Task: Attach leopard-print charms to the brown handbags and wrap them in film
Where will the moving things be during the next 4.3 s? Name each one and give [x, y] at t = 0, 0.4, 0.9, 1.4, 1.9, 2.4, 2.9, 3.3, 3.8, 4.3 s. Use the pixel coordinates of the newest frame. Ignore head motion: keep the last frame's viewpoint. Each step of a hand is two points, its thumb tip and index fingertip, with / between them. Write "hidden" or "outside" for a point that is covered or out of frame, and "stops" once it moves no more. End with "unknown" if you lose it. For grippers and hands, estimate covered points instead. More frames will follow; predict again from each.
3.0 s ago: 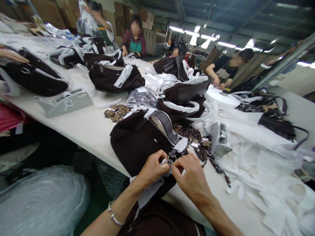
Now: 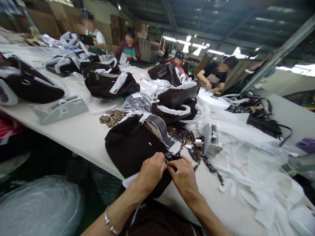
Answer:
white protective film wrap: [131, 182] [154, 178] [158, 173] [158, 173] [159, 171] [162, 170] [162, 172] [160, 176] stops
left hand: [162, 162]/[165, 164] [161, 154]/[164, 157] [161, 152]/[162, 155] [162, 152]/[162, 154] [156, 149]/[158, 152] [160, 151]/[161, 155] [167, 154]/[165, 155] stops
right hand: [170, 165]/[168, 166] [171, 164]/[171, 164] [168, 162]/[167, 154] [166, 156]/[171, 164] [173, 159]/[174, 161] [173, 153]/[169, 147] [171, 147]/[170, 150] [174, 150]/[175, 152] [180, 147]/[179, 146] [170, 146]/[169, 145]

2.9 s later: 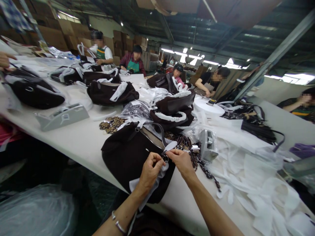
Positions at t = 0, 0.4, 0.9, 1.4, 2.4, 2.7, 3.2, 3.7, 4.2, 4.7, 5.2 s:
white protective film wrap: [158, 177] [156, 181] [156, 181] [154, 180] [152, 179] [155, 175] [158, 171] [157, 171] [149, 179] [153, 170] [145, 179]
left hand: [163, 159]/[161, 160] [163, 160]/[164, 161] [163, 158]/[162, 161] [163, 159]/[163, 160] [163, 149]/[164, 151] [164, 153]/[165, 156] [163, 154]/[163, 157] [161, 155]/[162, 152] [159, 154]/[161, 146] [148, 182]/[147, 180] [150, 172]/[144, 162]
right hand: [167, 152]/[166, 155] [170, 155]/[170, 157] [175, 152]/[175, 151] [166, 151]/[165, 150] [168, 153]/[168, 153] [167, 155]/[167, 154] [166, 156]/[165, 156] [166, 155]/[164, 156] [166, 155]/[165, 153] [165, 162]/[156, 160] [161, 165]/[157, 159]

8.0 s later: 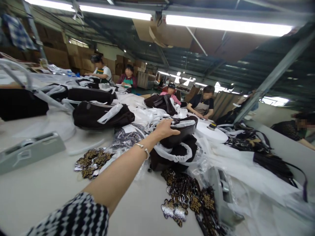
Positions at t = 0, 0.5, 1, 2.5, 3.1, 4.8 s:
dark brown handbag with wrapped handles: [178, 132] [191, 121] outside outside outside outside
left hand: [178, 133]/[173, 122] [175, 120]/[174, 118] outside outside [117, 188]/[110, 185] outside

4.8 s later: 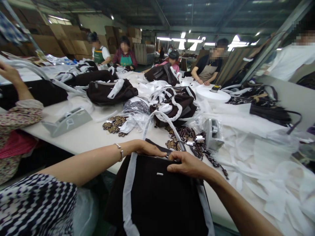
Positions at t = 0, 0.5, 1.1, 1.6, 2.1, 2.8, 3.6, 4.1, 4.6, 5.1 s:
dark brown handbag with wrapped handles: [158, 195] [157, 194] [161, 187] [164, 179] [154, 177] [157, 195] stops
leopard-print charm with braided cord: hidden hidden hidden hidden hidden [206, 154] [203, 174] [188, 182] [191, 186] [192, 167]
left hand: [167, 160]/[163, 166] [163, 167]/[162, 166] unknown
right hand: [168, 169]/[171, 166] [171, 170]/[175, 169] [188, 148]/[185, 153] [210, 150]/[206, 151] [195, 136]/[196, 134] [209, 148]/[203, 144] [206, 166]/[202, 163] [201, 165]/[197, 160] [196, 176]/[192, 175] [204, 159]/[198, 163]

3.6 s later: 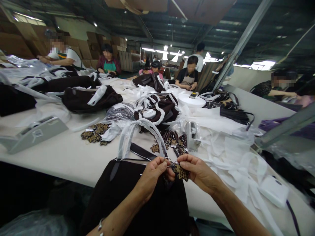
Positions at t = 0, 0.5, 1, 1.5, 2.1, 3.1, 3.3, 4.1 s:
dark brown handbag with wrapped handles: [135, 197] [135, 197] [135, 197] [135, 197] [135, 197] [140, 197] stops
leopard-print charm with braided cord: [180, 171] [167, 182] [170, 184] [170, 165] [166, 185] [181, 185] [175, 183] [172, 183]
left hand: [169, 162]/[169, 164] [171, 166]/[174, 178] [176, 175]/[179, 188] [171, 158]/[169, 163] [169, 165]/[168, 165] [164, 166]/[163, 169] [166, 167]/[161, 169] [167, 169]/[166, 168]
right hand: [182, 163]/[180, 161] [178, 163]/[176, 159] [174, 174]/[171, 174] [178, 157]/[174, 161] [173, 170]/[166, 172] [178, 167]/[181, 174] [174, 166]/[178, 174] [173, 168]/[176, 175]

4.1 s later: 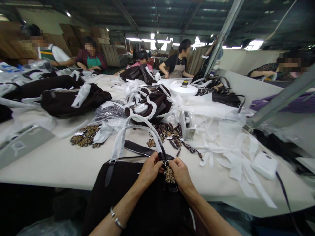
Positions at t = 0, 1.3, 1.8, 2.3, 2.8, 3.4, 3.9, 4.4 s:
dark brown handbag with wrapped handles: [138, 197] [134, 196] [153, 160] stops
leopard-print charm with braided cord: [169, 174] [166, 176] [162, 180] [163, 177] [165, 173] [168, 169] [171, 170] [173, 174]
left hand: [163, 162]/[162, 161] [164, 165]/[162, 163] [167, 171]/[163, 167] [161, 166]/[161, 167] [191, 143]/[184, 141] [175, 155]/[171, 162] [171, 158]/[172, 164] [179, 174]/[179, 185]
right hand: [169, 160]/[172, 166] [168, 164]/[171, 168] [185, 190]/[184, 197] [197, 146]/[199, 143] [198, 141]/[197, 143] [202, 141]/[202, 142] [181, 148]/[176, 145] [183, 151]/[176, 149]

